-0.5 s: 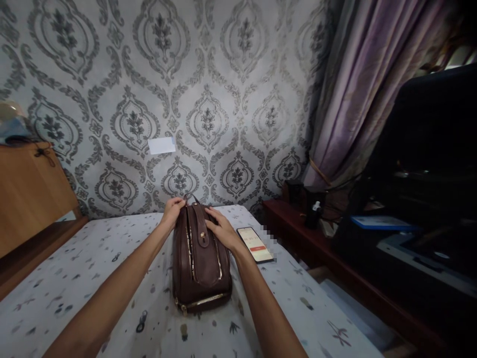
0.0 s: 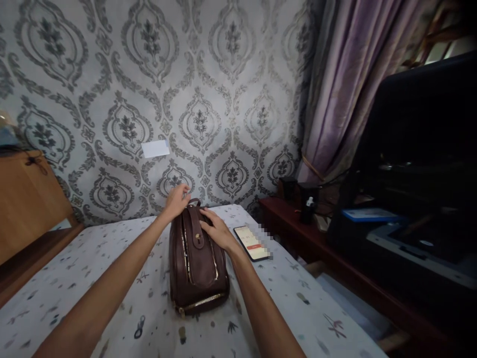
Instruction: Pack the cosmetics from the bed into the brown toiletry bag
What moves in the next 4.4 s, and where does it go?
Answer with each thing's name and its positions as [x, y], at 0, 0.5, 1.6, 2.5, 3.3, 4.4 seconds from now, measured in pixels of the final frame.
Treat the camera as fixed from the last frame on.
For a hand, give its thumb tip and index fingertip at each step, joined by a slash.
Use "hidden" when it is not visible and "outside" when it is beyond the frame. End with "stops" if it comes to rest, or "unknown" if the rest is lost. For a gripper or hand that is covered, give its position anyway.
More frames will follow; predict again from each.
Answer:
left hand: [189, 197]/[189, 190] [204, 197]/[201, 196] [199, 196]/[199, 201] [198, 203]/[197, 207] [191, 209]/[189, 200] [179, 212]/[184, 206]
right hand: [199, 222]/[196, 208] [199, 222]/[197, 209] [198, 222]/[197, 208] [199, 221]/[200, 206] [200, 221]/[197, 207] [174, 261]/[186, 235]

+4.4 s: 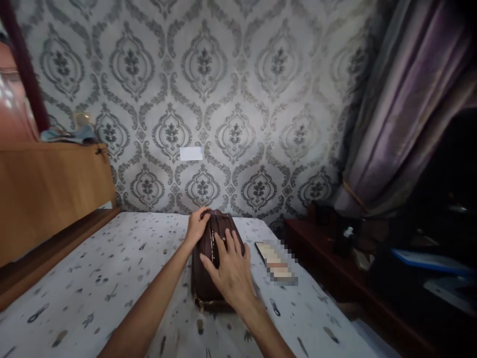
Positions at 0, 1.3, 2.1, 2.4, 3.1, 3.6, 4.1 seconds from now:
left hand: [207, 215]/[213, 210] [223, 226]/[223, 226] [223, 228]/[225, 225] [222, 226]/[224, 223] [230, 219]/[228, 223] [228, 231]/[231, 224] [226, 235]/[229, 227]
right hand: [202, 257]/[213, 236] [199, 268]/[214, 243] [199, 268]/[214, 243] [200, 269]/[216, 245] [201, 268]/[216, 246] [201, 268]/[217, 246] [204, 267]/[219, 241]

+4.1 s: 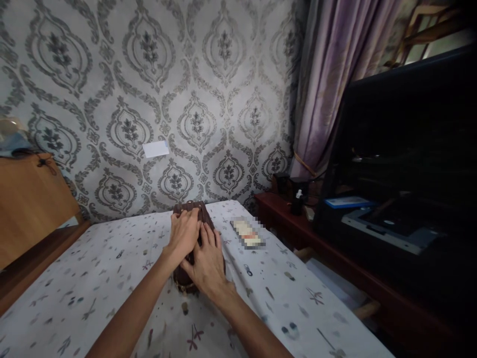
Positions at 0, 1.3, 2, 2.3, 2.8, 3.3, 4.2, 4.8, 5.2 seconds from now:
left hand: [197, 220]/[199, 212] [197, 223]/[199, 222] [197, 227]/[199, 222] [196, 228]/[198, 222] [195, 228]/[199, 222] [198, 229]/[203, 229] [192, 230]/[198, 221] [191, 225]/[192, 233] [192, 226]/[192, 232]
right hand: [179, 254]/[191, 227] [195, 258]/[197, 233] [192, 268]/[200, 238] [198, 261]/[203, 233] [202, 256]/[206, 229] [213, 250]/[206, 229] [195, 266]/[198, 241] stops

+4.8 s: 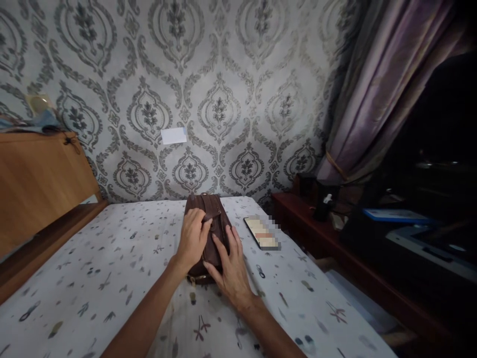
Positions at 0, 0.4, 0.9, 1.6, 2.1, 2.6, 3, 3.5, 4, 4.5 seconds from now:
left hand: [208, 218]/[208, 226] [208, 220]/[208, 225] [198, 230]/[196, 213] [198, 221]/[202, 223] [196, 221]/[198, 219] [198, 222]/[200, 210] [201, 220]/[202, 210] [193, 217]/[201, 211] [194, 217]/[201, 211] [194, 221]/[202, 216]
right hand: [207, 260]/[212, 235] [209, 258]/[213, 234] [212, 213]/[204, 209] [213, 208]/[210, 211] [217, 212]/[213, 209] [216, 222]/[215, 212] [214, 221]/[215, 211] [200, 251]/[195, 237] stops

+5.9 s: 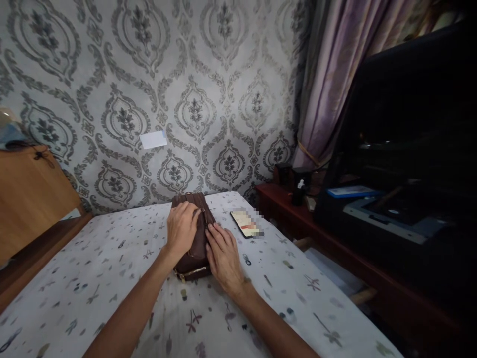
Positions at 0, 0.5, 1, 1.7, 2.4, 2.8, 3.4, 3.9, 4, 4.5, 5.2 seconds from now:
left hand: [199, 209]/[199, 215] [200, 214]/[201, 221] [202, 219]/[203, 225] [181, 223]/[187, 210] [178, 222]/[185, 218] [179, 230]/[188, 225] [181, 237]/[191, 231] [183, 238]/[190, 237] [183, 239]/[190, 238] [185, 239]/[192, 236] [197, 226]/[203, 224]
right hand: [210, 245]/[202, 230] [209, 244]/[200, 229] [208, 244]/[200, 229] [208, 246]/[201, 231] [191, 260]/[182, 245] [189, 259]/[183, 245] [190, 260]/[184, 243] [190, 259]/[184, 245] [190, 259]/[185, 245] [201, 257]/[191, 243] [214, 245]/[207, 236]

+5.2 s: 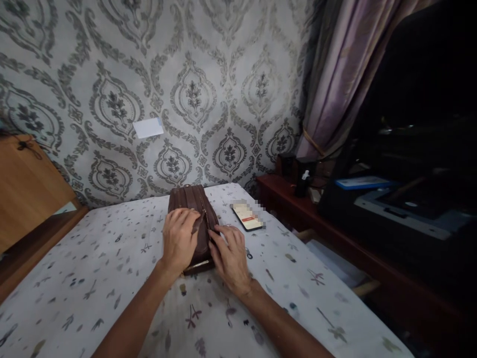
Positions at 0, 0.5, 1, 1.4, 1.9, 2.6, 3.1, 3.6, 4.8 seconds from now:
left hand: [196, 221]/[203, 219] [200, 223]/[205, 223] [202, 234]/[209, 233] [202, 241]/[211, 239] [179, 227]/[181, 217] [178, 236]/[184, 238] [178, 245]/[186, 246] [183, 245]/[191, 239] [203, 234]/[208, 234]
right hand: [215, 241]/[207, 231] [213, 242]/[207, 231] [213, 242]/[206, 231] [213, 243]/[207, 232] [200, 255]/[192, 244] [192, 260]/[184, 252] [196, 260]/[184, 251] [203, 258]/[191, 257] [210, 240]/[219, 227]

